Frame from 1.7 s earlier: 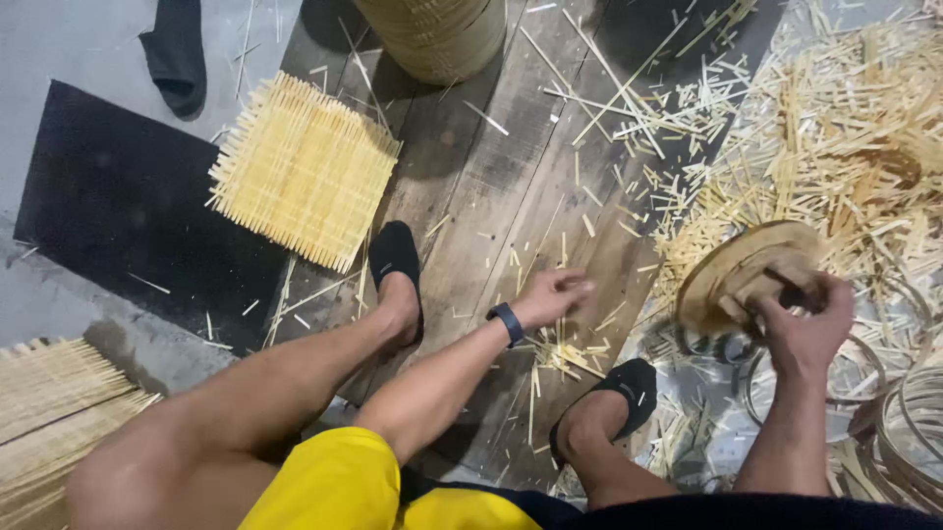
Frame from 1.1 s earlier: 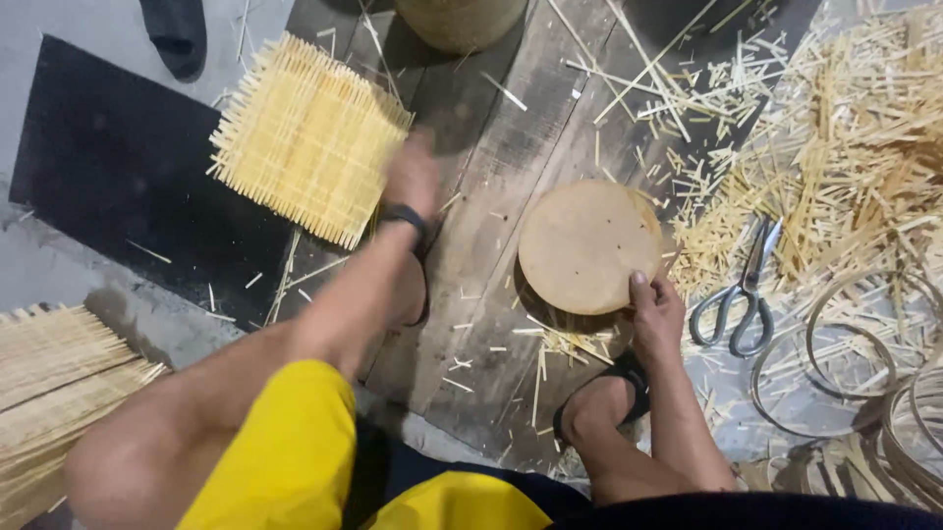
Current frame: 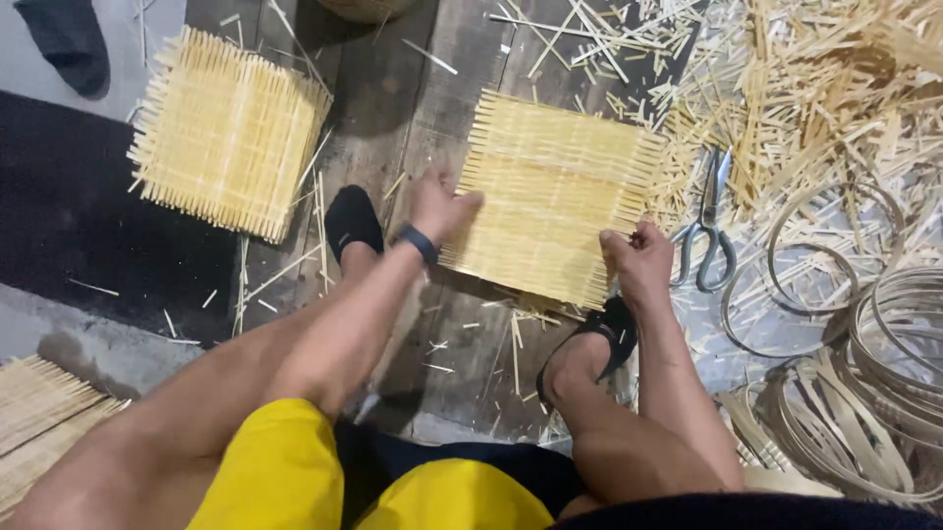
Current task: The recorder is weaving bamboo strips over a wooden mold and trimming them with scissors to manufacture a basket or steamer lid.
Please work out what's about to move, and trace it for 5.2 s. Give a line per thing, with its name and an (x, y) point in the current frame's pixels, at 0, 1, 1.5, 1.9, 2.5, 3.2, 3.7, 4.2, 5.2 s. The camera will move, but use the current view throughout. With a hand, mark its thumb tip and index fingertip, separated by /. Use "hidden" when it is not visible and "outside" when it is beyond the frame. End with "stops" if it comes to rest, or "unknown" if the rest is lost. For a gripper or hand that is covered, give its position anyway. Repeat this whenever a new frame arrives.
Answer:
thin bamboo hoop: (835, 247) (797, 259) (644, 294) (628, 325) (625, 170) (570, 192) (547, 193) (547, 206) (555, 208)
left hand: (477, 193)/(459, 168) (591, 181)/(599, 162) (591, 178)/(608, 205) (581, 151)/(564, 234) (498, 118)/(524, 139) (480, 134)/(492, 138) (480, 176)/(474, 168) (477, 181)/(472, 173) (560, 141)/(561, 133)
right hand: (605, 231)/(615, 232) (771, 248)/(764, 248) (608, 232)/(601, 203) (594, 218)/(590, 207) (612, 290)/(604, 293) (661, 193)/(668, 185) (620, 200)/(629, 190) (617, 212)/(627, 205) (490, 271)/(506, 223)

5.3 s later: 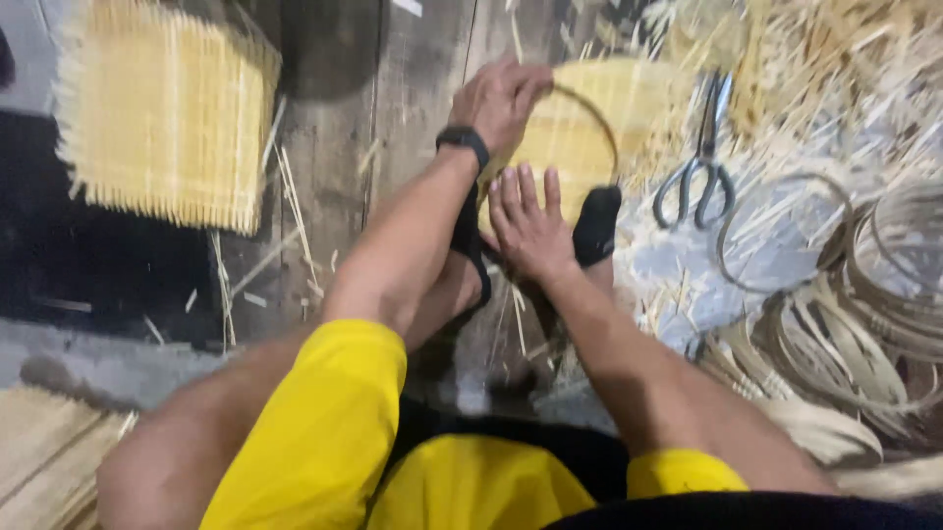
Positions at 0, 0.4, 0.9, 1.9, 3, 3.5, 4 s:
round wooden mold: hidden hidden hidden (524, 142) (546, 152) (551, 165) (556, 159)
woven bamboo mat: (567, 140) (557, 156) (535, 168) (589, 182) (608, 184) (592, 220) (580, 98)
thin bamboo hoop: (548, 155) (541, 178) (534, 174) (526, 147) (546, 157) (548, 165) (556, 160)
large metal scissors: (703, 156) (703, 156) (703, 156) (703, 155) (640, 162) (655, 162) (657, 155)
left hand: (544, 88)/(545, 85) (534, 83)/(534, 83) (529, 90)/(520, 97) (539, 172)/(488, 105) (576, 188)/(544, 116) (543, 197)/(569, 132) (570, 201)/(533, 120)
right hand: (486, 235)/(495, 182) (502, 232)/(503, 200) (575, 99)/(572, 116) (663, 205)/(697, 191) (651, 198)/(662, 181) (662, 195)/(674, 183) (636, 188)/(682, 173)

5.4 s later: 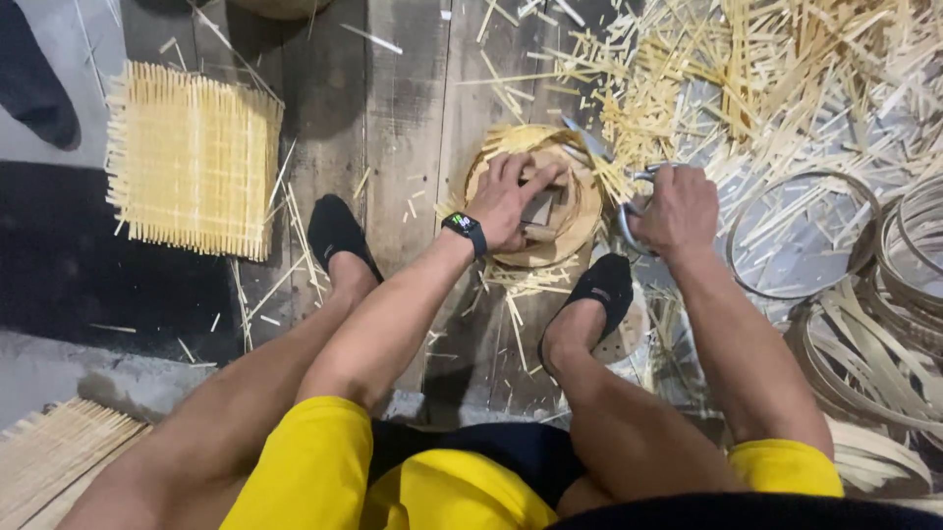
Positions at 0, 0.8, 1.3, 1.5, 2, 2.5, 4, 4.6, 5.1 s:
round wooden mold: (536, 199) (534, 197) (532, 204) (519, 185) (521, 190) (537, 200) (541, 207) (538, 219) (541, 178)
woven bamboo mat: (523, 141) (522, 142) (532, 149) (518, 129) (520, 134) (528, 144) (544, 259) (537, 160) (540, 117)
thin bamboo hoop: (535, 197) (533, 197) (531, 204) (519, 186) (521, 190) (537, 200) (539, 203) (538, 218) (541, 178)
large metal scissors: (619, 177) (620, 172) (605, 169) (622, 174) (617, 175) (612, 167) (715, 135) stops
left hand: (524, 243)/(559, 165) (535, 242)/(557, 159) (505, 237)/(568, 189) (543, 224)/(522, 146) (544, 228)/(516, 142) (550, 246)/(579, 180) (564, 139)/(550, 141) (485, 193)/(476, 190) (500, 227)/(509, 225)
right hand: (639, 200)/(663, 185) (629, 196)/(667, 187) (609, 197)/(659, 173) (636, 200)/(666, 188) (633, 199)/(665, 182) (624, 196)/(666, 172) (605, 195)/(608, 202) (596, 224)/(600, 230) (584, 222)/(576, 233)

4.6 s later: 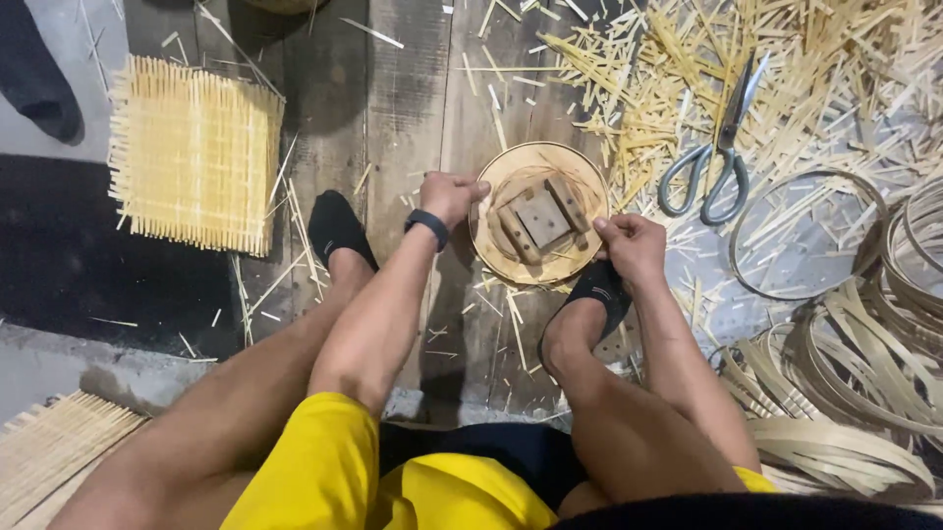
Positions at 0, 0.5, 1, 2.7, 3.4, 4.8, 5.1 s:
round wooden mold: (539, 215) (543, 173) (557, 201) (679, 185) (680, 187) (519, 162) hidden
woven bamboo mat: (539, 155) (542, 111) (545, 159) hidden hidden hidden hidden
woven bamboo mat: (196, 155) (196, 155) (196, 155) (196, 155) (196, 155) (334, 104) (530, 160)
thin bamboo hoop: (539, 213) (543, 173) (546, 170) hidden hidden hidden hidden
left hand: (486, 188)/(477, 184) (501, 222)/(510, 220) (530, 203)/(516, 171) outside unknown
right hand: (598, 220)/(602, 226) (586, 218)/(578, 229) (545, 215)/(608, 170) (670, 182)/(765, 148) (681, 182)/(772, 149) (632, 174)/(607, 177) (600, 190)/(611, 177)

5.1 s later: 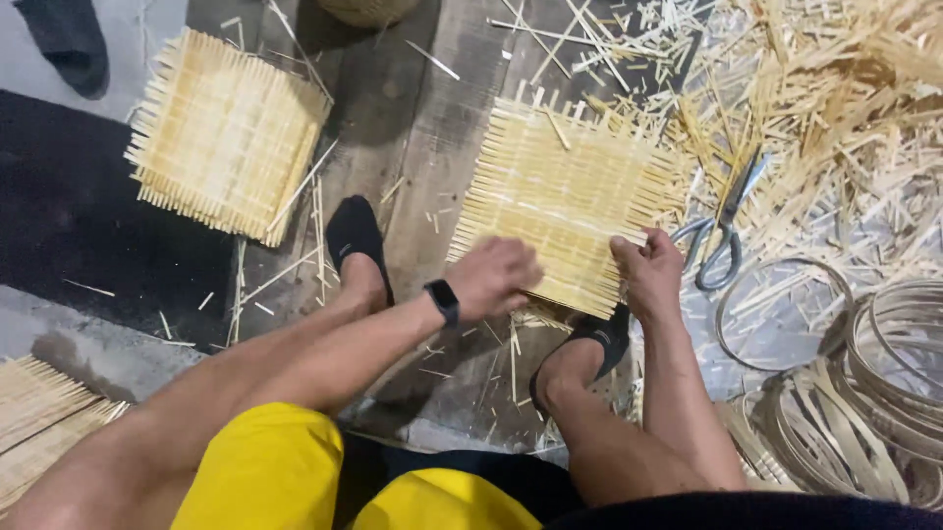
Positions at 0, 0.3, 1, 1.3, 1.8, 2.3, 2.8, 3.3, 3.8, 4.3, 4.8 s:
thin bamboo hoop: (784, 314) (784, 314) (857, 241) (733, 157) (599, 277) (613, 217) (627, 173) (568, 198) (562, 200) (551, 213) (552, 223)
left hand: (516, 281)/(526, 255) (487, 201)/(482, 191) (491, 155)/(470, 125) (578, 176)/(596, 166) (553, 186)/(547, 207) (603, 327)/(571, 311) (517, 123)/(528, 149) (501, 165)/(501, 157) (495, 167)/(491, 162) (492, 177)/(484, 172) (490, 186)/(487, 183)
right hand: (617, 240)/(626, 232) (613, 244)/(625, 237) (773, 292)/(774, 287) (758, 281)/(754, 268) (713, 213)/(688, 246) (755, 200)/(694, 196) (756, 172)/(727, 170) (643, 209)/(653, 206) (639, 215)/(644, 217) (630, 214)/(639, 208) (633, 226)/(637, 227)

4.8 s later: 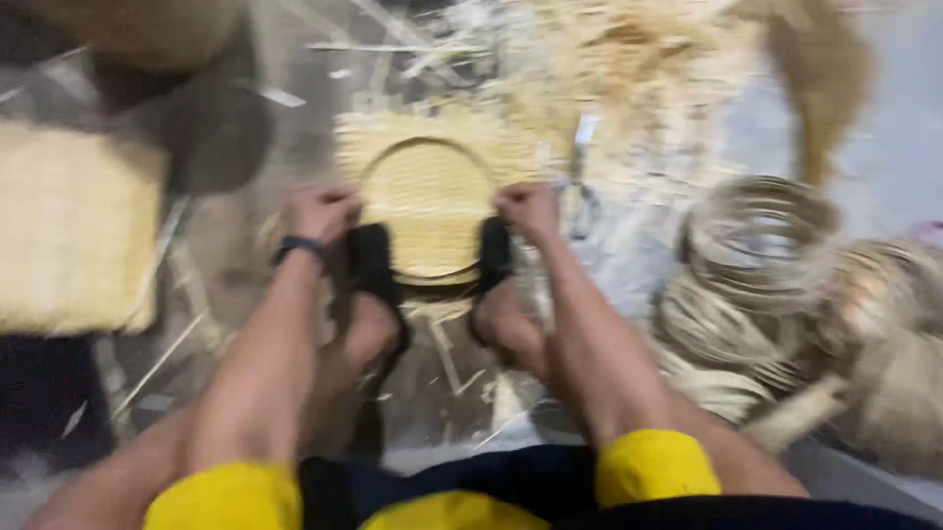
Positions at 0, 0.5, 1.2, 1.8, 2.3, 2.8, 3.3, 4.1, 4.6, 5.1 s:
round wooden mold: hidden hidden hidden hidden (406, 168) (418, 166) (432, 193) (429, 207) stops
woven bamboo mat: (430, 199) (436, 178) (420, 192) (421, 189) (458, 203) (476, 165) (481, 218) (462, 258) (404, 160) (399, 156)
thin bamboo hoop: (427, 209) (432, 194) (422, 197) (421, 191) (408, 171) (418, 166) (430, 195) stops
large metal scissors: (576, 180) (576, 180) (576, 180) (576, 180) (576, 180) (564, 188) (504, 191) (496, 187) (509, 193) (508, 183)
left hand: (357, 193)/(354, 190) (414, 136)/(412, 125) (415, 128)/(415, 127) (431, 148)/(415, 128) (395, 238)/(402, 217) (439, 180)/(376, 122) (448, 234)/(429, 156) (427, 242)/(455, 178) (435, 235)/(424, 161) (419, 236)/(441, 168)
right hand: (498, 192)/(502, 192) (390, 266)/(395, 210) (429, 171)/(430, 145) (524, 119)/(521, 135) (557, 213)/(572, 206) (553, 222)/(557, 211) (504, 217)/(535, 206) (511, 216)/(529, 202) (512, 221)/(538, 207) (521, 208)/(539, 197)

